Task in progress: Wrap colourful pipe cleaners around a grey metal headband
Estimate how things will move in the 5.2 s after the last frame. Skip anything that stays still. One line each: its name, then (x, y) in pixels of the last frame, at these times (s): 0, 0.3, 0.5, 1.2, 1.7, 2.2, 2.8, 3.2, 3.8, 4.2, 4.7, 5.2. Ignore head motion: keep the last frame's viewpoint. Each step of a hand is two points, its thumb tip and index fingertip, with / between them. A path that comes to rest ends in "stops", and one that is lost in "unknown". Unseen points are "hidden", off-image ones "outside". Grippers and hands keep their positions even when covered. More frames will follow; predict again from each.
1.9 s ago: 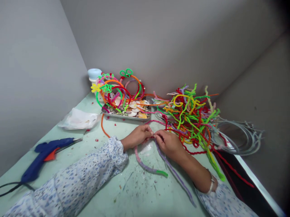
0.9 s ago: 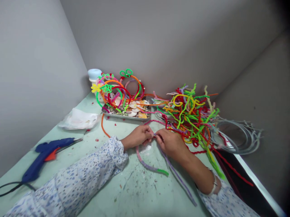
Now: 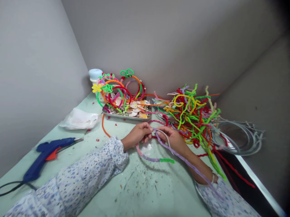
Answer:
grey headband partly wrapped in green, lilac and pink: (138, 146) (139, 148) (139, 149) (137, 147) (135, 145) (136, 146) (137, 147) (135, 145) (133, 143) (136, 136) (141, 144) (144, 149)
long lilac pipe cleaner: (188, 163) (190, 161) (188, 161) (185, 167) (185, 169) (185, 169) (186, 169) (185, 169) (186, 169) (183, 133) (180, 116) (182, 114)
left hand: (154, 129)/(151, 131) (156, 130)/(152, 132) (156, 130)/(153, 132) (156, 132)/(153, 134) (156, 135)/(153, 135) (157, 135)/(153, 136) (157, 133)/(154, 135) (158, 134)/(153, 137) (155, 134)/(154, 137) (149, 121)/(147, 124) (152, 122)/(149, 126) (156, 128)/(153, 131)
right hand: (157, 132)/(155, 130) (157, 131)/(155, 131) (156, 132)/(155, 132) (158, 135)/(156, 134) (159, 137)/(155, 135) (160, 137)/(155, 136) (159, 136)/(155, 135) (159, 137)/(155, 136) (160, 136)/(156, 135) (183, 116)/(180, 117) (158, 129)/(156, 129) (158, 130)/(157, 130)

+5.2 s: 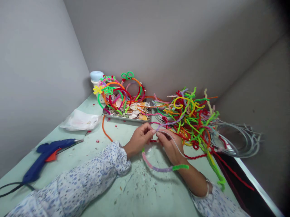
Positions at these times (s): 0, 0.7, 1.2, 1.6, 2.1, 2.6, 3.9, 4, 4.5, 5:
grey headband partly wrapped in green, lilac and pink: (143, 151) (140, 153) (140, 150) (141, 149) (140, 148) (139, 146) (140, 147) stops
long lilac pipe cleaner: (181, 118) (180, 117) (171, 108) (169, 107) (171, 112) (169, 126) (182, 168) (181, 168) (182, 169) (186, 170)
left hand: (156, 130)/(152, 134) (157, 133)/(153, 136) (158, 135)/(154, 137) (157, 136)/(155, 137) (156, 136)/(153, 138) stops

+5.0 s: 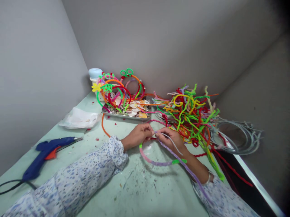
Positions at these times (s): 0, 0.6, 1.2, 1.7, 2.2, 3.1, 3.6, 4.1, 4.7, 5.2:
grey headband partly wrapped in green, lilac and pink: (140, 146) (139, 145) (135, 142) (133, 140) (132, 138) (141, 142) (139, 147) stops
long lilac pipe cleaner: (185, 166) (185, 164) (183, 169) (183, 169) (181, 172) (170, 128) (166, 126) (169, 126) (174, 128) (175, 128)
left hand: (155, 133)/(153, 135) (155, 134)/(152, 135) (154, 138)/(151, 139) (154, 138)/(151, 139) (152, 141)/(150, 142) (155, 127)/(151, 128) (155, 131)/(153, 133) stops
right hand: (157, 134)/(156, 135) (158, 136)/(156, 135) (157, 139)/(154, 138) (157, 141)/(153, 138) (157, 142)/(152, 141) (159, 130)/(155, 132) (158, 132)/(157, 132) (158, 132)/(158, 133) (157, 133)/(157, 134) (158, 134)/(158, 136)

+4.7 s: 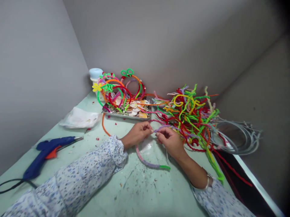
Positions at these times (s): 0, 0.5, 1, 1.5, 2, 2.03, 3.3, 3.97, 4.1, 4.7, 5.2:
grey headband partly wrapped in green, lilac and pink: (137, 147) (137, 147) (137, 147) (137, 147) (137, 147) (137, 147) (130, 133) (134, 142) (136, 142) stops
long lilac pipe cleaner: (174, 128) (175, 128) (175, 128) (177, 130) (177, 130) (177, 130) (127, 91) (185, 121) (183, 124) (185, 129) (186, 149)
left hand: (154, 131)/(152, 133) (154, 132)/(152, 134) (154, 131)/(151, 133) (153, 132)/(152, 134) (153, 133)/(155, 135) (153, 133)/(155, 135) (144, 121)/(146, 119) (152, 132)/(153, 133) (152, 132)/(153, 133) (152, 134)/(152, 135) (152, 134)/(152, 135)
right hand: (157, 133)/(157, 134) (158, 134)/(158, 136) (157, 134)/(156, 134) (159, 135)/(155, 134) (158, 136)/(154, 135) (158, 135)/(155, 134) (189, 115)/(182, 111) (157, 133)/(156, 132) (156, 134)/(156, 134) (157, 135)/(155, 135) (159, 138)/(155, 137)

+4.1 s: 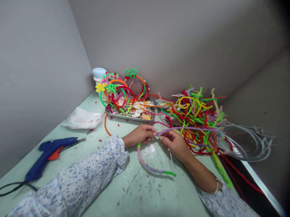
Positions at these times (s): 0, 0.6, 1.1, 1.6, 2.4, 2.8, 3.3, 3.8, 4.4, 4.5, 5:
long lilac pipe cleaner: (188, 128) (190, 133) (192, 154) (198, 154) (188, 168) (179, 169) (180, 168) (182, 168) (185, 171) stops

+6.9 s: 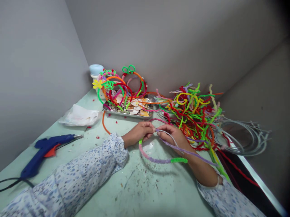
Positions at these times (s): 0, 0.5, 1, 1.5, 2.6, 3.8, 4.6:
long lilac pipe cleaner: (188, 153) (183, 166) (184, 168) (186, 165) (176, 114) (180, 109) (192, 127)
left hand: (157, 130)/(154, 132) (156, 133)/(155, 133) (156, 136)/(153, 136) (156, 136)/(155, 137) (154, 130)/(157, 130) (158, 131)/(159, 130) (158, 130)/(159, 131)
right hand: (158, 132)/(157, 131) (162, 134)/(157, 132) (162, 138)/(156, 136) (162, 138)/(157, 136) (160, 136)/(158, 130) (161, 131)/(159, 128) (161, 131)/(159, 130)

